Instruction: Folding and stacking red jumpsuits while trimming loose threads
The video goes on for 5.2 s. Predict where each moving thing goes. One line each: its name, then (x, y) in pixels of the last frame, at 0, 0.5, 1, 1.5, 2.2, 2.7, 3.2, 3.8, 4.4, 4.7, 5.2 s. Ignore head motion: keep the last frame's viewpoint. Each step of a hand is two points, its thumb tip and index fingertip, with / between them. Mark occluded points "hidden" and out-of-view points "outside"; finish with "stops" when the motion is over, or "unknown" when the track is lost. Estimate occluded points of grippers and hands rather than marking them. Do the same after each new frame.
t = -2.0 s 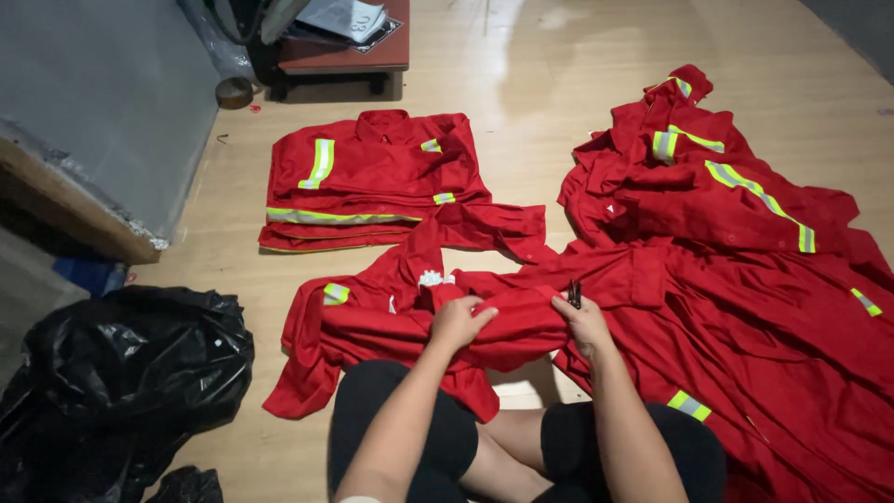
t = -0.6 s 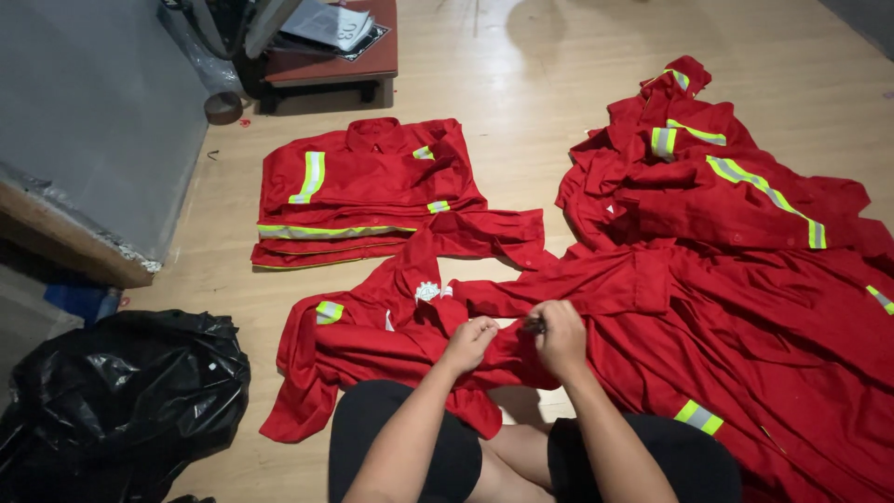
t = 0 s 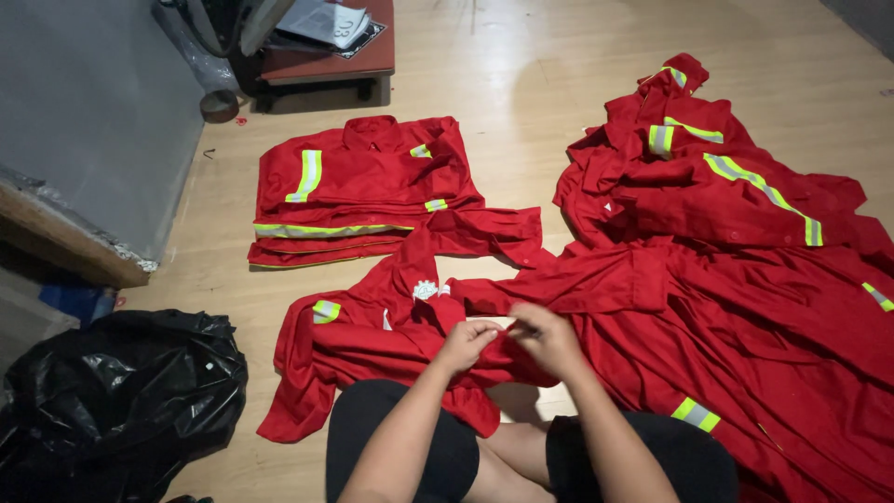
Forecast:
red jumpsuit with white emblem and reflective stripes: (528, 349) (523, 345) (526, 332) (523, 329) (524, 331) (520, 362) (533, 339) (518, 289) stops
small black thread snips: (518, 330) (535, 326) (587, 306) (587, 306) (587, 300) (519, 328) (591, 301) (577, 305) (585, 306) (582, 305) (501, 344)
left hand: (495, 331)/(504, 328) (482, 325)/(481, 320) (445, 294)/(451, 297) (436, 291)/(443, 293) (454, 326)/(431, 297) (483, 338)/(495, 321) (463, 374)/(455, 353) (453, 324)/(444, 311) (480, 334)/(472, 341) (479, 338)/(477, 338) (491, 333)/(490, 333)
right hand: (509, 336)/(509, 316) (524, 331)/(524, 320) (567, 308)/(568, 307) (565, 310)/(569, 308) (581, 300)/(586, 303) (505, 332)/(503, 326) (572, 295)/(572, 299) (563, 302)/(565, 304) (570, 303)/(572, 301) (569, 301)/(573, 298) (498, 356)/(493, 344)

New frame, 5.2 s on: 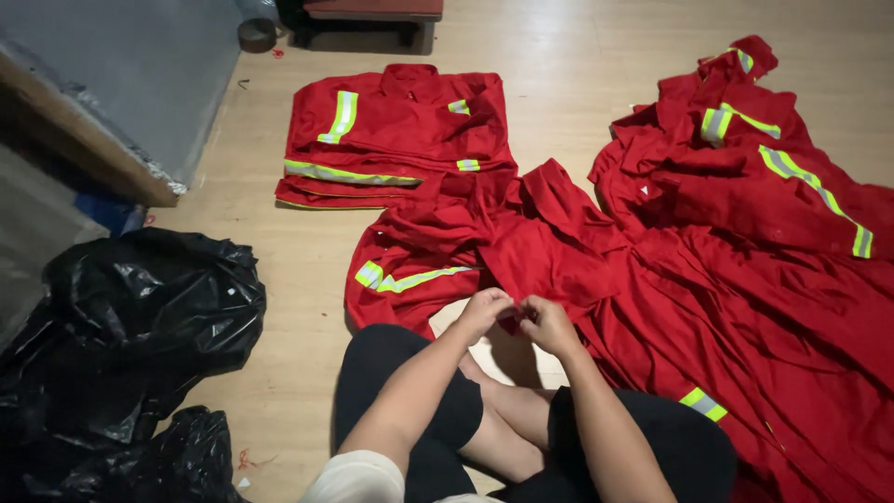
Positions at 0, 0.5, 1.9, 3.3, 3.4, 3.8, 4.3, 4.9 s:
red jumpsuit with white emblem and reflective stripes: (552, 265) (547, 285) (561, 302) (572, 284) (572, 281) (568, 277) (579, 289) (570, 287)
small black thread snips: (525, 312) (526, 353) (670, 315) (543, 294) (552, 297) (556, 297) (543, 306) (525, 315)
left hand: (515, 300)/(514, 300) (509, 301)/(502, 282) (444, 256)/(445, 263) (500, 305)/(498, 284) (494, 305)/(493, 289) (467, 281)/(472, 284) (465, 282)/(469, 281) (493, 301)/(481, 289)
right hand: (520, 323)/(517, 310) (509, 370)/(515, 371) (659, 308)/(667, 300) (527, 295)/(531, 288) (525, 291)/(535, 298) (536, 289)/(543, 291) (522, 300)/(535, 282) (513, 318)/(509, 312)

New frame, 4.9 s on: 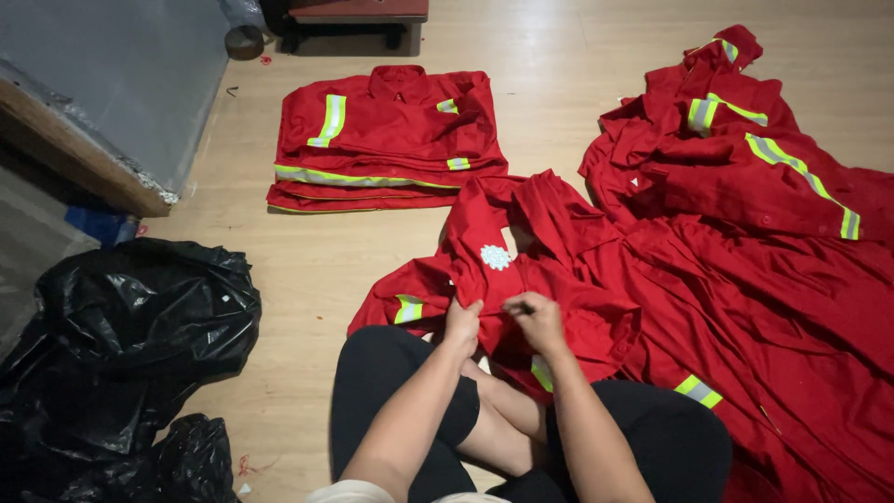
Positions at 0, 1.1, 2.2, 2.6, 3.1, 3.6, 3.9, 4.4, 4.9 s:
red jumpsuit with white emblem and reflective stripes: (562, 279) (567, 277) (547, 295) (534, 296) (528, 304) (532, 276) (533, 277) (528, 280) (532, 299)
small black thread snips: (518, 309) (548, 291) (571, 284) (538, 259) (525, 282) (517, 311) (541, 293) stops
left hand: (486, 296)/(474, 285) (494, 296)/(479, 258) (423, 277)/(406, 267) (408, 270)/(371, 269) (476, 265)/(486, 266) (467, 260)/(462, 274) (500, 288)/(491, 289) (501, 288)/(493, 279) (492, 289)/(487, 288)
right hand: (507, 312)/(502, 306) (531, 297)/(534, 289) (556, 279)/(557, 274) (542, 263)/(538, 256) (523, 286)/(523, 270) (525, 318)/(524, 310) (522, 292)/(527, 278) (526, 288)/(526, 287) (540, 292)/(536, 282)

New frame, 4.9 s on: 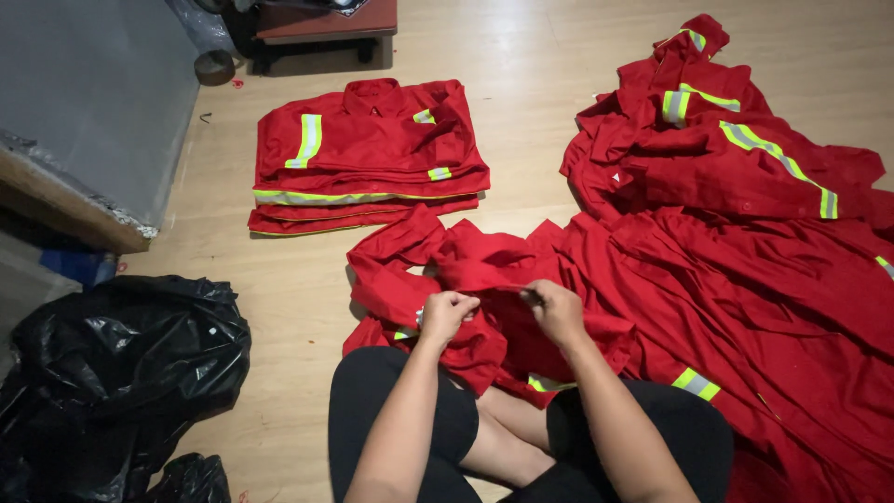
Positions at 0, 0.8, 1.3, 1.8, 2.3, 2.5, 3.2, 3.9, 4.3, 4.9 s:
red jumpsuit with white emblem and reflective stripes: (520, 307) (523, 308) (544, 318) (555, 326) (520, 350) (512, 330) (529, 308) (545, 325) (485, 369) (485, 369)
small black thread snips: (532, 298) (550, 289) (492, 339) (502, 335) (502, 305) (501, 288) (483, 301) (507, 308) (451, 314) (511, 294)
left hand: (479, 301)/(474, 300) (434, 273)/(447, 277) (468, 327)/(471, 332) (409, 318)/(404, 315) (334, 299)/(301, 307) (448, 294)/(436, 285) (459, 310)/(458, 304) (483, 316)/(483, 296) (414, 309)/(419, 300) (275, 357)/(249, 351)
right hand: (527, 300)/(522, 291) (538, 286)/(535, 286) (476, 340)/(478, 336) (485, 345)/(490, 325) (518, 306)/(503, 293) (508, 287)/(500, 274) (476, 305)/(479, 295) (492, 307)/(491, 307) (426, 321)/(429, 306) (492, 294)/(495, 282)

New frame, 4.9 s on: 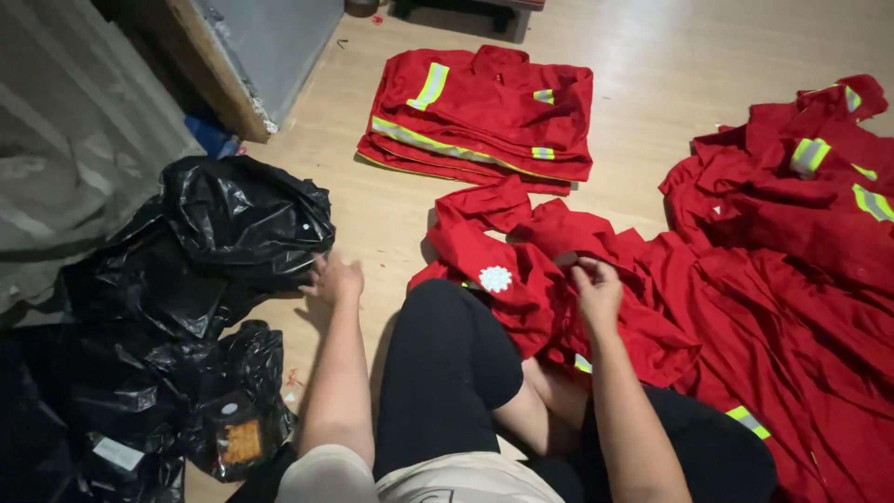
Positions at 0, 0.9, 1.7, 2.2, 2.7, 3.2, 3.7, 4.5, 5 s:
red jumpsuit with white emblem and reflective stripes: (566, 300) (619, 275) (624, 308) (627, 306) (619, 310) (621, 287) (610, 308) (582, 299) (579, 300)
small black thread snips: (590, 275) (640, 273) (726, 310) (726, 304) (729, 303) (596, 300) (552, 304) (600, 280) (606, 278)
left hand: (356, 262)/(335, 250) (572, 258)/(567, 211) (539, 301)/(535, 292) (548, 279)/(537, 283) (522, 245)/(520, 243) (362, 237)/(364, 241) (442, 243)/(433, 232) (503, 240)/(493, 227) (543, 292)/(538, 291)
right hand: (571, 270)/(577, 259) (631, 274)/(635, 262) (715, 303)/(724, 299) (716, 296)/(728, 295) (717, 296)/(730, 292) (576, 307)/(580, 293) (543, 309)/(543, 302) (587, 283)/(587, 281) (589, 284)/(590, 282)

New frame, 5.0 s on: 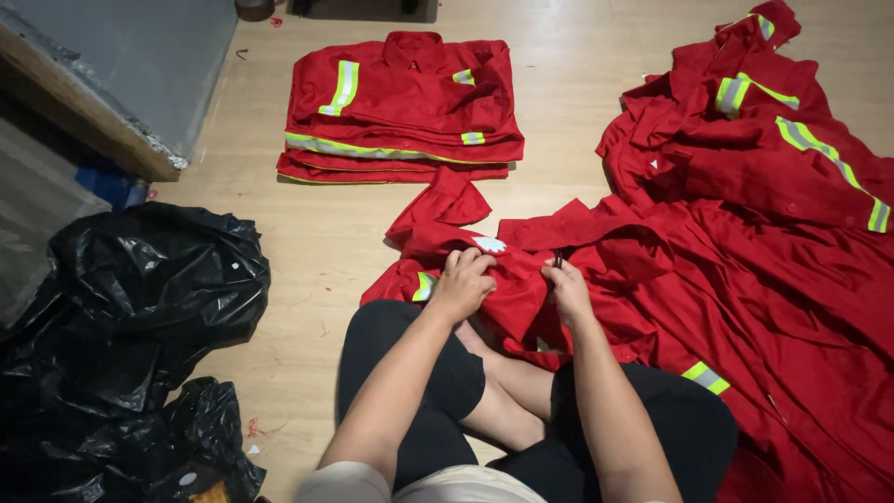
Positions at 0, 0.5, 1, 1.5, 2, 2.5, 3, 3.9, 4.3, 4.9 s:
red jumpsuit with white emblem and reflective stripes: (534, 289) (534, 290) (553, 280) (554, 282) (564, 275) (559, 284) (568, 288) (575, 284) (581, 280) (565, 281)
small black thread snips: (557, 260) (560, 261) (508, 312) (599, 269) (601, 287) (639, 265) (647, 299) (716, 273) (702, 266) (580, 268)
left hand: (496, 287)/(492, 287) (477, 262)/(472, 263) (443, 235)/(432, 244) (506, 229)/(506, 234) (450, 260)/(450, 258) (433, 258)/(434, 244) (421, 235)/(410, 207) (453, 232)/(459, 235) (415, 216)/(417, 218) (426, 219)/(418, 215)
right hand: (542, 269)/(543, 267) (545, 267)/(546, 265) (497, 333)/(494, 326) (623, 244)/(601, 237) (656, 252)/(630, 236) (611, 256)/(618, 251) (621, 315)/(624, 291) (701, 268)/(707, 266) (674, 267)/(682, 252) (579, 269)/(571, 260)

